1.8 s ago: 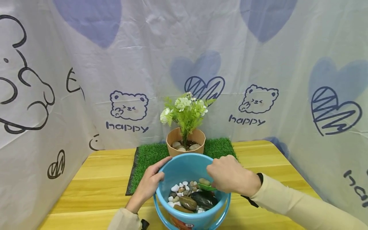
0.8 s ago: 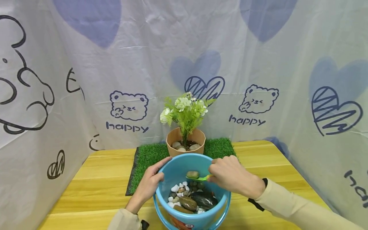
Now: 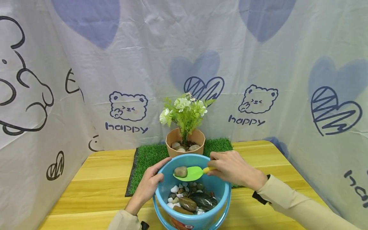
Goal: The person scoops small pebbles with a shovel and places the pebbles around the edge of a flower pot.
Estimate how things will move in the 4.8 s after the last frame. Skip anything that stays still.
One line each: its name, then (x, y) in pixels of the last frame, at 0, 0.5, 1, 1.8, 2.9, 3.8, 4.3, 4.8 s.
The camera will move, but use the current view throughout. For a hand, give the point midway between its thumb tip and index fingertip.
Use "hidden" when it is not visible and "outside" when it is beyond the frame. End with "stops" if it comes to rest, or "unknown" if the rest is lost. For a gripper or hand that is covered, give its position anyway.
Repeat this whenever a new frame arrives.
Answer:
green toy shovel with yellow handle: (195, 173) (194, 171) (195, 170) (197, 163) (198, 149) (198, 152) (198, 157) (197, 167)
round beige pebble: (181, 172) (178, 169) (179, 167) (181, 158) (176, 145) stops
right hand: (209, 171) (205, 169) (206, 168) (209, 162) (208, 150) (207, 152) (208, 158) (207, 165)

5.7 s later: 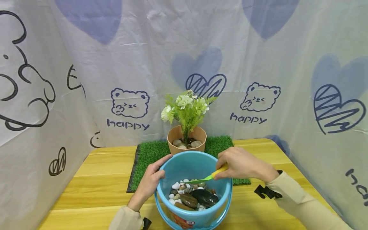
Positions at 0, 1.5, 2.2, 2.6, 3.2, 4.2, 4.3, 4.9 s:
green toy shovel with yellow handle: (201, 181) (200, 186) (197, 191) (196, 185) (197, 181) (195, 172) (195, 172) (192, 170)
oval brown pebble: (189, 201) (184, 197) (182, 189) (186, 181) (187, 177) (180, 172) (179, 172) (176, 169)
right hand: (212, 174) (211, 176) (209, 183) (207, 178) (207, 178) (203, 168) (203, 168) (202, 165)

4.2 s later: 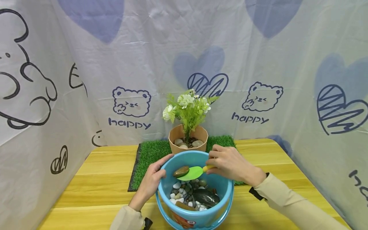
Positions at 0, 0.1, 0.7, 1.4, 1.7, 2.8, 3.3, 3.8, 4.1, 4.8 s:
green toy shovel with yellow handle: (196, 172) (196, 172) (194, 169) (195, 167) (196, 167) (204, 158) (207, 146) (206, 143) (205, 142) (205, 141)
oval brown pebble: (181, 172) (181, 172) (177, 169) (178, 164) (179, 164) (188, 156) (193, 141) (194, 138) (196, 136) (194, 139)
right hand: (205, 168) (205, 167) (204, 165) (205, 164) (206, 164) (215, 156) (216, 147) (214, 143) stops

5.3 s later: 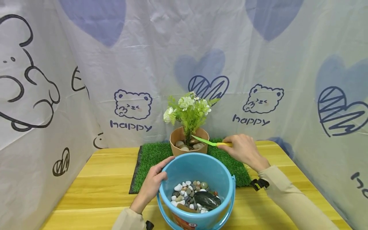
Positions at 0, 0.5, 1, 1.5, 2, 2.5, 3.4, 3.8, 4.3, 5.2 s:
green toy shovel with yellow handle: (209, 142) (207, 149) (208, 154) (208, 155) (206, 165) (204, 176) (211, 199) (210, 200) (210, 201) (210, 193)
large glossy black pebble: (208, 200) (208, 200) (208, 200) (208, 200) (208, 200) (208, 200) (208, 200) (208, 200) (202, 193) (203, 185)
right hand: (216, 145) (217, 151) (218, 154) (217, 156) (216, 163) (217, 172) (220, 185) (219, 186) (217, 187) (220, 183)

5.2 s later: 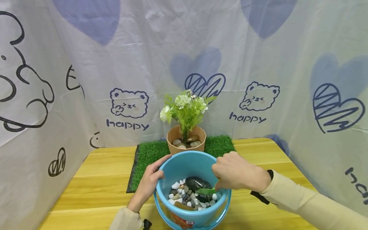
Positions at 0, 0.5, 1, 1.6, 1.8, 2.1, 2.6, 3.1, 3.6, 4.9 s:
green toy shovel with yellow handle: (207, 191) (203, 182) (199, 180) (195, 176) (195, 174) (194, 172) (194, 170) (196, 169) (199, 168) (204, 149)
large glossy black pebble: (198, 184) (194, 179) (190, 176) (183, 174) (182, 172) (180, 172) (178, 169) (180, 167) (182, 164) (188, 145)
right hand: (216, 181) (212, 178) (209, 175) (202, 169) (202, 166) (201, 166) (202, 165) (204, 164) (207, 163) (212, 148)

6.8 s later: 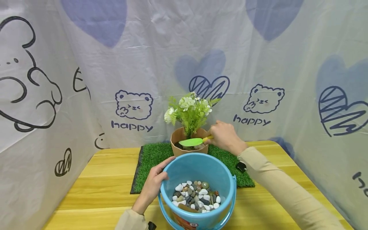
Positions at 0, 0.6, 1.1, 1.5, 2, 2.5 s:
green toy shovel with yellow handle: (195, 142) (196, 144) (198, 146) (199, 145) (204, 145) (210, 149)
right hand: (204, 141) (206, 144) (207, 147) (209, 148) (214, 152) (221, 156)

